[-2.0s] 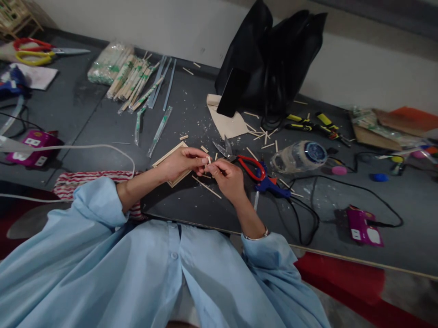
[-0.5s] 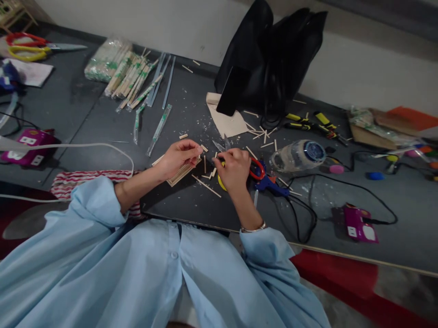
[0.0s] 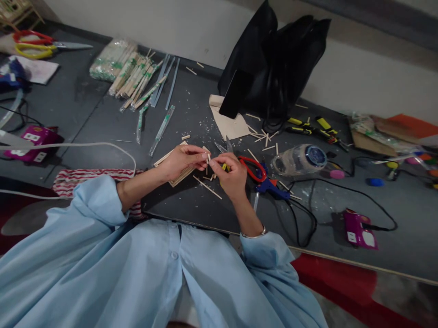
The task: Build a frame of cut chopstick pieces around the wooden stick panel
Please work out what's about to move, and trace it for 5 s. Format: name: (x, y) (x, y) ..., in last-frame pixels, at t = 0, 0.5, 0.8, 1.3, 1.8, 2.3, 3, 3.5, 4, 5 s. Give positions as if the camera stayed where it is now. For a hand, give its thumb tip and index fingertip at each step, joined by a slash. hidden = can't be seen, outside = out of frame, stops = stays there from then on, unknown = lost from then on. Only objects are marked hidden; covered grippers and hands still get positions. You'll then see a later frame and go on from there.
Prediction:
short chopstick piece: (207, 159) (207, 160) (205, 160) (203, 154) (201, 148) (203, 150) (202, 150) (203, 150) (203, 150) (200, 140)
left hand: (212, 155)/(209, 155) (212, 157)/(208, 157) (211, 156)/(207, 157) (207, 152)/(203, 153) (204, 144)/(200, 144) (207, 148)/(204, 147) (206, 148)/(202, 147) (206, 149)/(203, 149) (203, 146)/(202, 148) (199, 138)/(200, 140)
right hand: (212, 159)/(211, 163) (209, 160)/(210, 165) (208, 165)/(211, 153) (217, 158)/(214, 160) (206, 148)/(205, 151) (205, 151)/(204, 154) (199, 154)/(201, 154) (200, 154)/(200, 156) (201, 153)/(201, 157) (221, 156)/(224, 152)

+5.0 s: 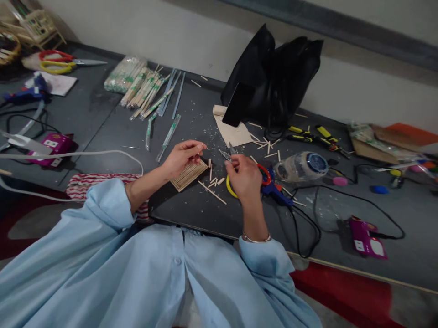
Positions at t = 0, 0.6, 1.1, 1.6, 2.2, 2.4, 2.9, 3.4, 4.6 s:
red and yellow handled scissors: (241, 168) (240, 169) (223, 168) (219, 168) stops
short chopstick piece: (205, 148) (206, 147) (206, 148) (206, 154) (205, 157) stops
left hand: (204, 146)/(205, 148) (207, 146)/(207, 147) (209, 150)/(207, 148) (210, 154)/(209, 152) (211, 158)/(209, 156) (211, 157)/(209, 156) (211, 158)/(210, 158) stops
right hand: (225, 162)/(227, 159) (235, 171)/(247, 154) (218, 172)/(219, 155) (221, 174)/(214, 156) (218, 174)/(213, 160) stops

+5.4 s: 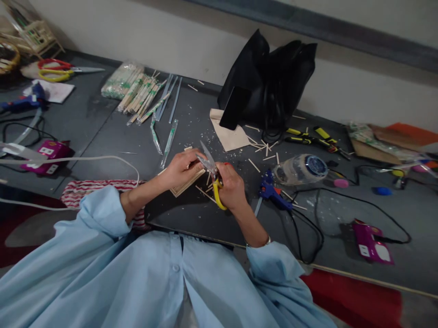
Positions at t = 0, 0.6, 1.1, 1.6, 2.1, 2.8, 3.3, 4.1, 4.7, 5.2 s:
red and yellow handled scissors: (214, 176) (214, 176) (214, 176) (234, 169) (237, 171) (243, 173) stops
short chopstick piece: (201, 161) (201, 163) (201, 162) (191, 142) (181, 135) (198, 147) (186, 139) (207, 168) (208, 171) (197, 155)
short chopstick piece: hidden hidden hidden hidden hidden hidden (213, 172) (213, 168) (211, 171) (220, 164)
left hand: (206, 163)/(207, 164) (205, 165)/(207, 166) (206, 163)/(205, 168) (193, 141)/(192, 142) (185, 133)/(183, 136) (199, 145)/(197, 145) (190, 137)/(188, 139) (211, 164)/(209, 163) (213, 171)/(210, 170) (201, 153)/(196, 153)
right hand: (216, 177)/(210, 164) (215, 178)/(209, 165) (216, 176)/(210, 165) (232, 170)/(236, 160) (225, 171)/(222, 170) (215, 178)/(213, 181) (216, 173)/(213, 173) (209, 172)/(214, 160) (205, 176)/(206, 164) (216, 168)/(216, 157)

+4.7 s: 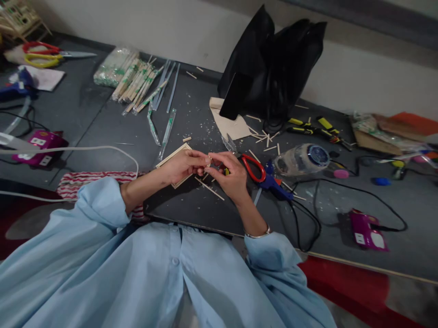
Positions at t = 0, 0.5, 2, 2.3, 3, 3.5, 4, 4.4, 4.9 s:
short chopstick piece: (208, 161) (196, 145) hidden hidden hidden hidden hidden hidden hidden
short chopstick piece: (211, 161) (221, 155) (211, 166) (208, 150) hidden hidden hidden hidden hidden
short chopstick piece: (187, 139) (187, 139) (187, 139) (187, 139) (189, 138) (207, 145) (213, 159) (214, 159) (214, 163)
left hand: (213, 161)/(210, 161) (201, 143)/(196, 144) (213, 173)/(209, 171) (211, 160)/(207, 159) (188, 137)/(189, 139) (209, 140)/(206, 141) (218, 156)/(212, 157) (217, 157)/(213, 158) (219, 162)/(213, 164)
right hand: (205, 166)/(206, 154) (217, 159)/(217, 148) (215, 163)/(209, 159) (212, 164)/(215, 146) (215, 160)/(213, 154) (219, 161)/(220, 158) (211, 165)/(212, 152) (211, 165)/(211, 152) (211, 168)/(211, 157)

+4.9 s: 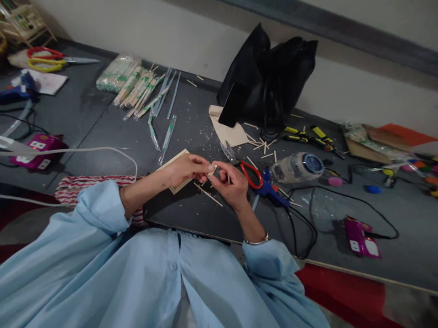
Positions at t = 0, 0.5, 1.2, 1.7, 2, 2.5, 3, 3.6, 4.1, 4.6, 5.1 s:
red and yellow handled scissors: (243, 170) (243, 170) (243, 170) (243, 170) (243, 170) (237, 168) (239, 164) (217, 168) stops
short chopstick piece: (213, 169) (210, 171) (213, 171) (209, 165) (207, 162) (203, 152) (195, 138) (200, 150) (201, 152) stops
left hand: (218, 169)/(212, 170) (218, 170)/(209, 172) (216, 168)/(213, 172) (212, 157)/(209, 160) (212, 157)/(210, 158) (205, 149)/(206, 150) (199, 138)/(197, 138) (204, 155)/(204, 156) (205, 156)/(206, 159) stops
right hand: (210, 174)/(210, 163) (208, 176)/(209, 165) (211, 175)/(211, 164) (208, 172)/(209, 163) (218, 167)/(216, 159) (234, 165)/(236, 152) (234, 170)/(239, 154) (214, 177)/(215, 163) (212, 177)/(214, 162) (211, 177)/(212, 159) (210, 178)/(212, 158)

